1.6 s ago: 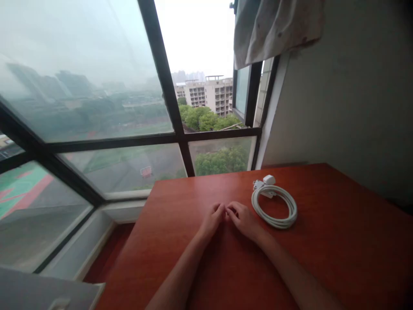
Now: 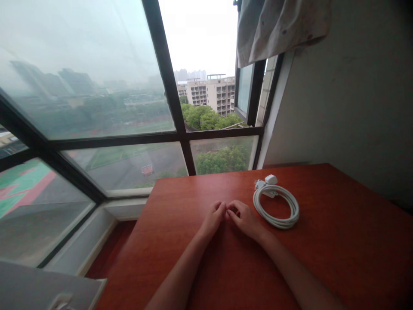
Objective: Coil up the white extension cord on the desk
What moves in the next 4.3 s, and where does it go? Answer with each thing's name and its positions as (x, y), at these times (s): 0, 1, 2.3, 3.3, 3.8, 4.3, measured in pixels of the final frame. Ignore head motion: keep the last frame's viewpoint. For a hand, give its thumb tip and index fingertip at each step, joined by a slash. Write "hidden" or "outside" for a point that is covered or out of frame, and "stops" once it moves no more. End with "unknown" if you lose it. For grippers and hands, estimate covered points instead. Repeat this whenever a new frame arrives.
right hand: (229, 211)/(228, 214) (231, 206)/(231, 209) (234, 210)/(236, 217) stops

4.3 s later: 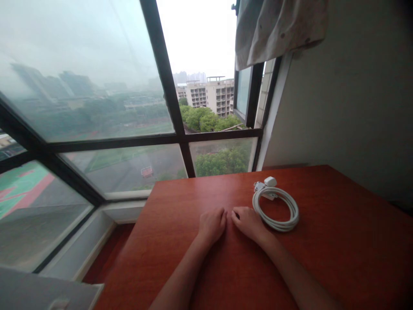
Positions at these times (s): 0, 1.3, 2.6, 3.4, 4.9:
white extension cord: (275, 204) (276, 204) (238, 214) (233, 217) (233, 215)
left hand: (224, 213)/(222, 219) (226, 213)/(225, 218) (223, 210)/(219, 208) (219, 209)/(215, 209) (215, 205)/(215, 201)
right hand: (233, 213)/(236, 220) (283, 196)/(282, 192) (244, 203)/(241, 197) (242, 203)/(239, 203) (248, 199)/(246, 197)

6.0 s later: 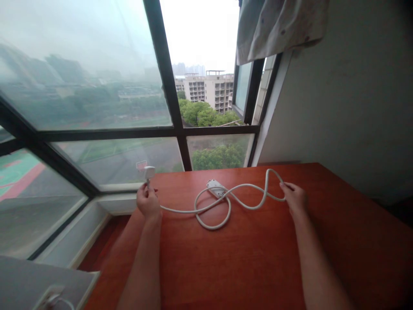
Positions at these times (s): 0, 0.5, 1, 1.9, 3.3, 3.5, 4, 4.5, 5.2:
white extension cord: (218, 199) (221, 199) (219, 199) (224, 203) (227, 208) stops
left hand: (151, 186)/(148, 182) (177, 187)/(177, 184) (178, 187)/(179, 184) (185, 189)/(187, 187) (207, 192)/(200, 198) (208, 193)/(204, 199) (204, 193)/(199, 196) (213, 203)/(209, 194) (206, 202)/(211, 191)
right hand: (281, 184)/(283, 184) (269, 186)/(269, 187) (260, 190)/(260, 188) (242, 190)/(235, 182) (224, 195)/(221, 194) (224, 196)/(221, 195) (227, 198)/(224, 190) (228, 195)/(226, 188) (227, 200)/(220, 193)

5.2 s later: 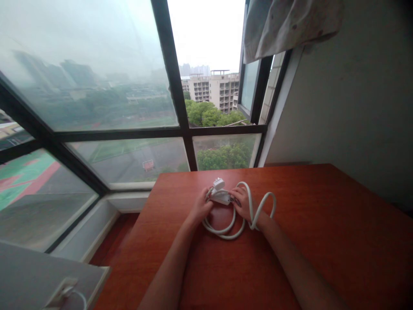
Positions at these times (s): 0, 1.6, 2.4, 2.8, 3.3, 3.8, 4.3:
white extension cord: (236, 208) (247, 208) (233, 212) (218, 212) (227, 200) (230, 205) (229, 206)
left hand: (212, 202)/(217, 192) (271, 242)/(258, 222) (220, 199)/(219, 200) (206, 195)/(203, 200) (202, 192)/(199, 197) (221, 195)/(215, 197) (213, 195)/(211, 202)
right hand: (233, 201)/(226, 194) (230, 200)/(233, 194) (230, 208)/(231, 201) (226, 217)/(220, 200) (247, 188)/(244, 184) (240, 199)/(240, 190) (235, 207)/(231, 192)

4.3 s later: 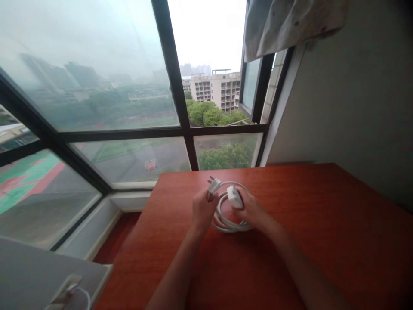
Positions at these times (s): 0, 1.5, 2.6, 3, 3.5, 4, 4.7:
white extension cord: (230, 206) (226, 199) (226, 200) (224, 199) (224, 192) (224, 190) (230, 193)
left hand: (214, 194)/(212, 201) (192, 191)/(189, 196) (193, 191)/(192, 195) (190, 189)/(188, 194) (186, 190)/(183, 193) (169, 181)/(170, 188) (189, 184)/(188, 190)
right hand: (236, 206)/(232, 191) (276, 183)/(286, 174) (247, 189)/(247, 185) (236, 200)/(236, 199) (290, 172)/(285, 176) (284, 172)/(278, 175) (300, 172)/(290, 176)

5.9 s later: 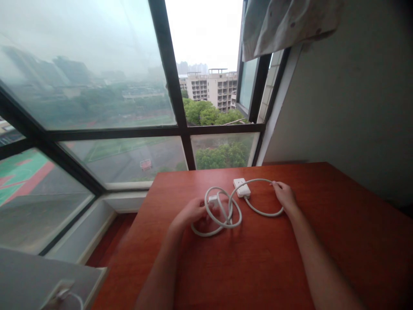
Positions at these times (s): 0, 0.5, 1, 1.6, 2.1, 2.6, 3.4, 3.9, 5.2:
white extension cord: (232, 206) (233, 208) (237, 207) (239, 206) (241, 204) (245, 199) (242, 201) (239, 206) (241, 203)
left hand: (216, 207)/(212, 213) (227, 207)/(229, 206) (221, 196)/(225, 205) (219, 196)/(223, 192) (220, 197)/(224, 195) (218, 198)/(221, 200) (219, 198)/(222, 199) (219, 197)/(221, 194) (223, 202)/(224, 207)
right hand: (274, 182)/(270, 185) (268, 187)/(265, 185) (225, 200)/(225, 201) (236, 190)/(234, 193) (249, 181)/(245, 186) (288, 173)/(283, 176) (264, 176)/(260, 176) (242, 192)/(243, 183) (241, 189)/(240, 186)

